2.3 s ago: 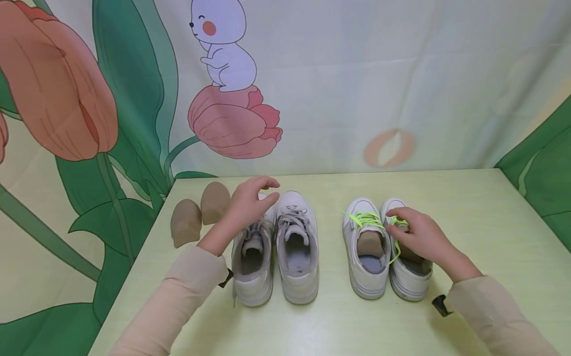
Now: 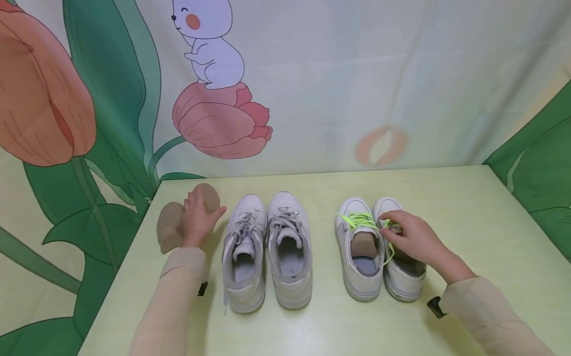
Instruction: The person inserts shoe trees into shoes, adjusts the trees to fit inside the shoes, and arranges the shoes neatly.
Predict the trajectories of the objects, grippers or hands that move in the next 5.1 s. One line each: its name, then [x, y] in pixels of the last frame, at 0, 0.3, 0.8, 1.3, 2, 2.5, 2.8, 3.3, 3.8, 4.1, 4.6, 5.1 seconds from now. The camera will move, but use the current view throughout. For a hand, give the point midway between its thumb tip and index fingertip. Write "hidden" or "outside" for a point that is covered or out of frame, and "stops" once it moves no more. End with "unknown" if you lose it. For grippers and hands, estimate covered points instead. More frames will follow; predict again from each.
brown shoe tree: [207, 200] [207, 200] [206, 199] [206, 199] [205, 204] [205, 206] [205, 208] [207, 208] [204, 203] [205, 203] [212, 208] [223, 219]
left hand: [215, 195] [211, 196] [206, 196] [207, 198] [208, 204] [206, 206] [207, 206] [209, 206] [207, 201] [209, 199] [217, 201] [227, 209]
right hand: [364, 220] [364, 221] [364, 221] [364, 222] [364, 222] [363, 222] [363, 222] [359, 220] [352, 217] [349, 215] [342, 214] [327, 220]

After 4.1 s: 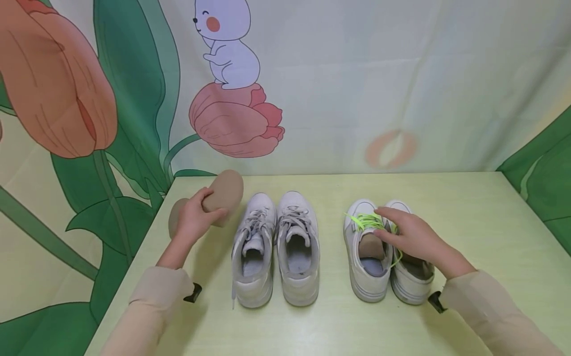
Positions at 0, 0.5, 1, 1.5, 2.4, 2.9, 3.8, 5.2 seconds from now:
brown shoe tree: [224, 195] [233, 197] [244, 207] [250, 216] [272, 240] [279, 252] [282, 265] [290, 265]
left hand: [220, 196] [229, 198] [238, 206] [243, 214] [260, 233] [265, 246] [266, 255] [276, 254]
right hand: [357, 216] [351, 215] [336, 221] [320, 227] [301, 229] [295, 224] stops

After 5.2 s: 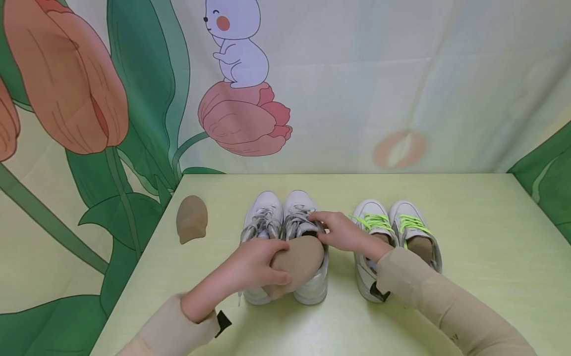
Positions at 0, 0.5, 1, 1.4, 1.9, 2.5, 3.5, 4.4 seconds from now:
left hand: [283, 252] [290, 257] [294, 253] [294, 263] [297, 263] [298, 260] [301, 262] [303, 255]

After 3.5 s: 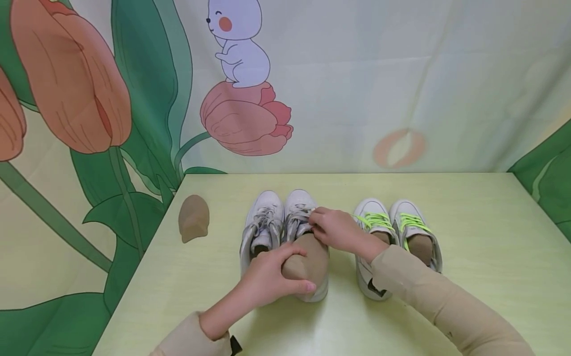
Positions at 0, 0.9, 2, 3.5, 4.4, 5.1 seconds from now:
left hand: [302, 260] [304, 253] [307, 254] [313, 249] [311, 250] [312, 245]

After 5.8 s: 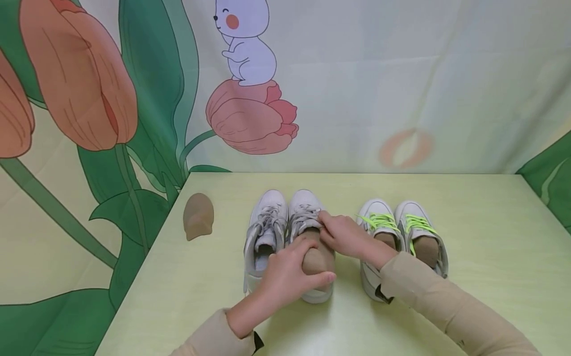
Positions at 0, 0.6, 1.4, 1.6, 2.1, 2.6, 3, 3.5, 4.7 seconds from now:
left hand: [316, 250] [314, 253] [316, 248] [315, 249] [295, 237] [300, 234] [307, 236] [317, 244] [318, 243]

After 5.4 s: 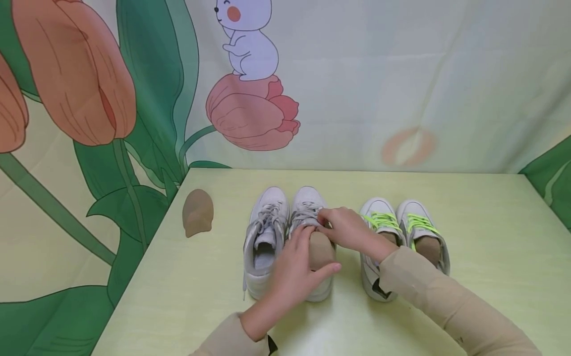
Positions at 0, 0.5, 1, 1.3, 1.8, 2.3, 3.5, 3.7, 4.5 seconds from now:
left hand: [316, 236] [316, 237] [315, 236] [312, 238] [312, 238] [312, 235] [301, 228] [303, 228] [311, 231]

